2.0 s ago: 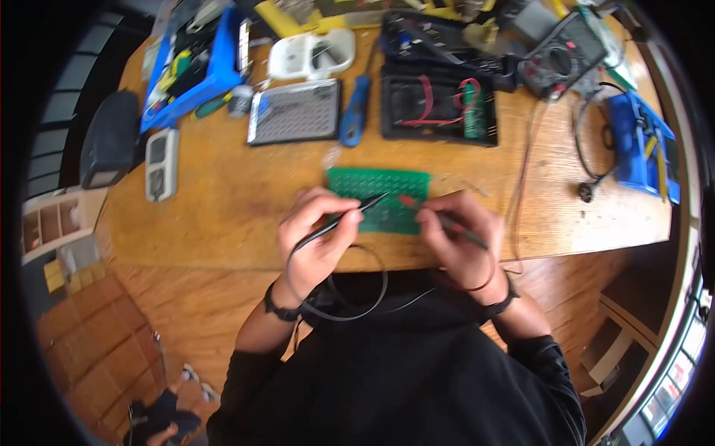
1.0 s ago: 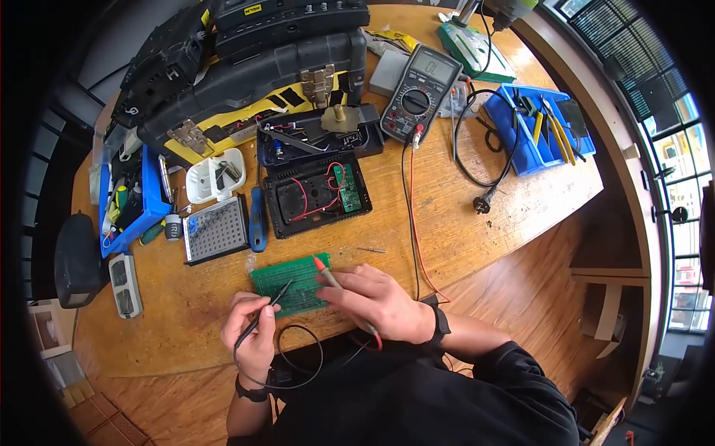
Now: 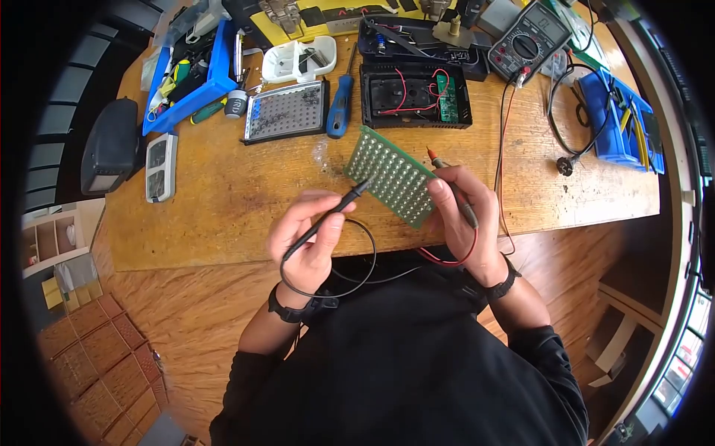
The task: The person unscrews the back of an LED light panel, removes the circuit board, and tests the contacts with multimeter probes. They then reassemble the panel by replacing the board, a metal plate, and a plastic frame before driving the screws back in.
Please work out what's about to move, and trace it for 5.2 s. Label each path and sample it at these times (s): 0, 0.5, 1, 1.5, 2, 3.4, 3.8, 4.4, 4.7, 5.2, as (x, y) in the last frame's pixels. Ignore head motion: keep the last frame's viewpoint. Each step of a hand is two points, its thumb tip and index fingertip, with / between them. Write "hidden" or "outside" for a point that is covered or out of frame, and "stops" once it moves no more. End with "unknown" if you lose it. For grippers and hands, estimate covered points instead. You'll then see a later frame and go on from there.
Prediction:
green LED circuit board: (392, 176) (392, 182) (391, 183) (390, 191) (379, 188) (353, 187) (354, 189) (372, 197) (357, 193) (365, 183)
black multimeter probe: (330, 215) (350, 216) (357, 220) (351, 237) (346, 210) (303, 187) (303, 188) (307, 197) (324, 187) (343, 217)
red and gray multimeter probe: (454, 187) (458, 192) (462, 194) (464, 194) (461, 198) (450, 214) (453, 214) (460, 196) (444, 212) (452, 208)
left hand: (337, 218)/(334, 200) (364, 215)/(360, 199) (374, 219)/(369, 203) (366, 250)/(357, 223) (363, 216)/(358, 202) (330, 195)/(323, 172) (330, 199)/(320, 172) (326, 202)/(306, 166) (339, 203)/(319, 159) (356, 239)/(349, 204)
right hand: (424, 182)/(427, 184) (437, 195)/(441, 169) (444, 192)/(440, 174) (440, 191)/(436, 178) (449, 201)/(433, 157) (420, 241)/(427, 199) (429, 248)/(431, 202) (437, 209)/(441, 187) (423, 226)/(429, 200) (449, 227)/(435, 196)

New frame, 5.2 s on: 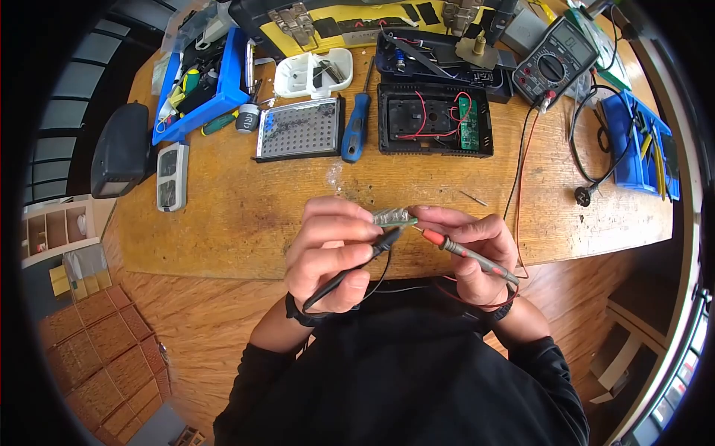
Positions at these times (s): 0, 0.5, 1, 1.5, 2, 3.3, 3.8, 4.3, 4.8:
black multimeter probe: (355, 264) (357, 261) (354, 260) (354, 260) (355, 259) (354, 259) (348, 248) (340, 248) (337, 249)
red and gray multimeter probe: (467, 253) (470, 247) (469, 246) (468, 246) (468, 247) (465, 245) (458, 243) (438, 235) (440, 232)
left hand: (368, 288)/(362, 251) (364, 307)/(367, 254) (336, 326)/(360, 260) (338, 322)/(362, 260) (346, 302)/(361, 261) (379, 277)/(354, 243) (367, 288)/(354, 234) (376, 274)/(357, 228) (370, 259)/(353, 226)
right hand: (462, 274)/(451, 237) (468, 264)/(451, 229) (464, 264)/(450, 229) (461, 265)/(449, 230) (463, 268)/(449, 231) (449, 251)/(449, 232) (442, 258)/(439, 226) (421, 245)/(418, 217) (419, 240)/(417, 216)

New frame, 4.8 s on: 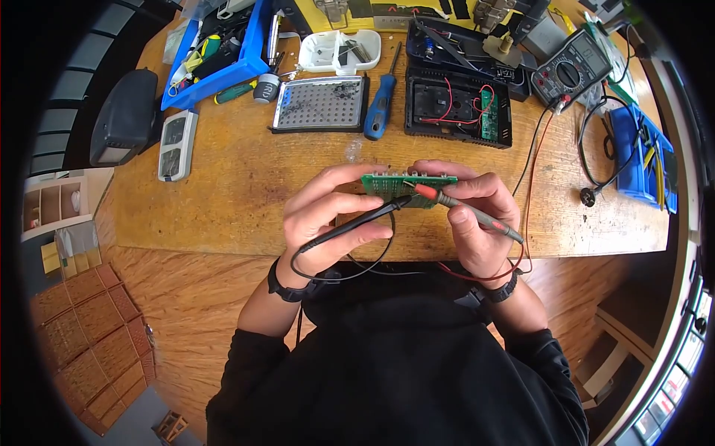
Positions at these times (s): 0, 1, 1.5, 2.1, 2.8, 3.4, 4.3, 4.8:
black multimeter probe: (359, 222) (340, 217) stops
left hand: (391, 235)/(379, 198) (371, 234)/(355, 195) (371, 238)/(353, 195) (368, 235)/(356, 196) (370, 222)/(355, 199) (370, 221)/(355, 198) (368, 218)/(355, 200) (371, 215)/(355, 202)

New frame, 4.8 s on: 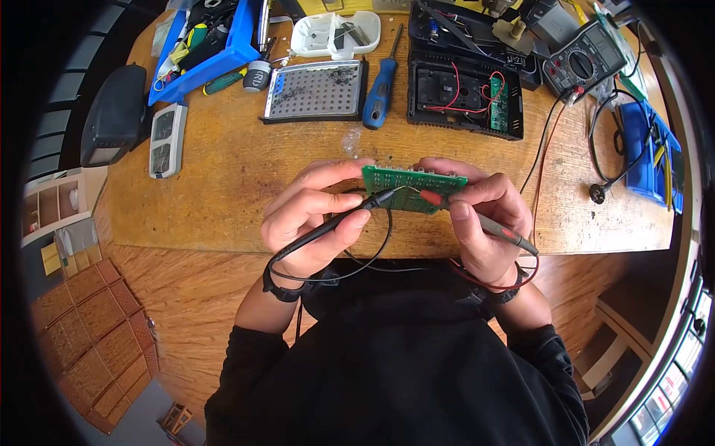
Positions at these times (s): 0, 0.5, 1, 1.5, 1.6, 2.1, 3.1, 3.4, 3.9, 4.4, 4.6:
right hand: (452, 208)/(454, 200) (448, 208)/(451, 202) (448, 205)/(451, 200) (445, 204)/(449, 199) (445, 203)/(449, 199) (439, 197)/(440, 192) (437, 197)/(437, 191) (439, 198)/(439, 191) (436, 202)/(438, 194) stops

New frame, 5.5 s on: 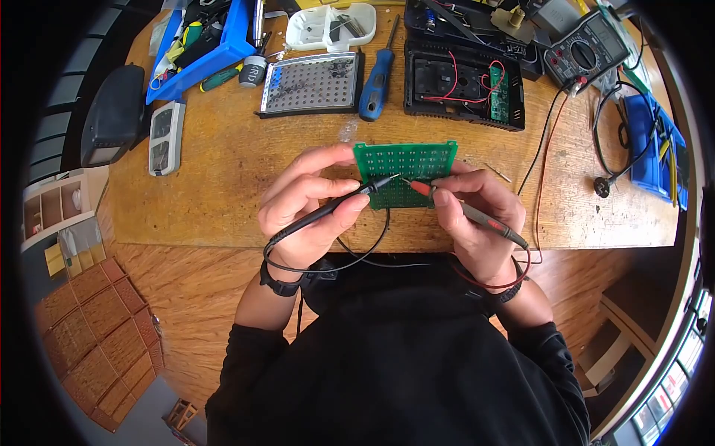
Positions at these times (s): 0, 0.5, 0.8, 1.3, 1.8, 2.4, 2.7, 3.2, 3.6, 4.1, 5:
green LED circuit board: (404, 176) (404, 175) (405, 176) (406, 179) (411, 211) (409, 209) (413, 220) (412, 207) (474, 189) (502, 174) outside
black multimeter probe: (332, 206) (332, 205) (332, 206) (339, 217) hidden hidden hidden (310, 245) (272, 221) (244, 177) (269, 43)
red and gray multimeter probe: (468, 211) (468, 211) (469, 210) (468, 226) (490, 262) (489, 251) (488, 245) (487, 237) (525, 222) (556, 223) (617, 73)
left hand: (367, 198)/(351, 184) (365, 198)/(349, 184) (366, 197)/(350, 183) (368, 208)/(353, 192) (367, 249)/(354, 231) (351, 224)/(355, 244) (359, 236)/(359, 244) (373, 246)/(352, 218) (316, 166)/(329, 156) (258, 154)/(255, 135) (352, 17)/(330, 8)
right hand: (434, 193)/(436, 189) (433, 192)/(435, 189) (431, 196)/(433, 185) (429, 212)/(438, 195) (436, 243)/(447, 229) unknown

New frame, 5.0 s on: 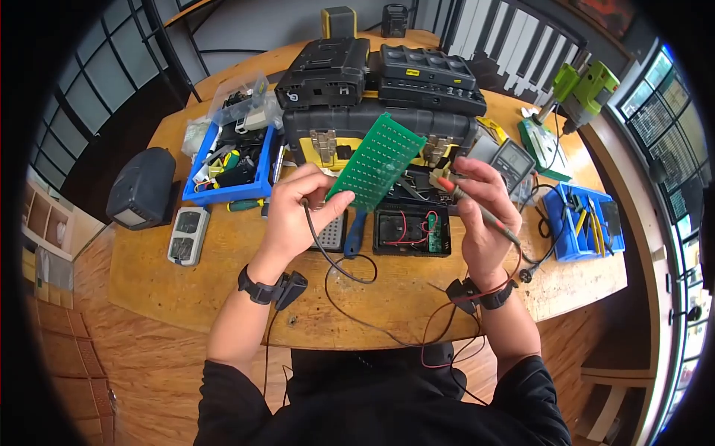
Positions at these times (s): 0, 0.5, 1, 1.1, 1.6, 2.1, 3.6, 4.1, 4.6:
green LED circuit board: (375, 163) (377, 199) (386, 211) (390, 209) (379, 202) (375, 204) (362, 236) stops
black multimeter probe: (306, 205) (338, 274) (335, 273) (321, 253) (302, 233) (300, 230) (297, 218) stops
red and gray multimeter probe: (478, 209) (474, 223) (456, 212) (460, 212) (454, 218) (446, 214) (415, 247) stops
left hand: (350, 199)/(339, 190) (333, 228)/(346, 214) (337, 228)/(352, 215) (334, 219)/(341, 198) (337, 216)/(342, 204) (331, 209)/(341, 199) (329, 202)/(344, 218) (330, 203)/(344, 219) (325, 200)/(337, 228)
right hand: (449, 199)/(454, 182) (455, 223)/(452, 196) (425, 211)/(433, 182) (430, 207)/(437, 180) (423, 211)/(429, 189) (420, 215)/(430, 200) (383, 251)/(391, 247) stops

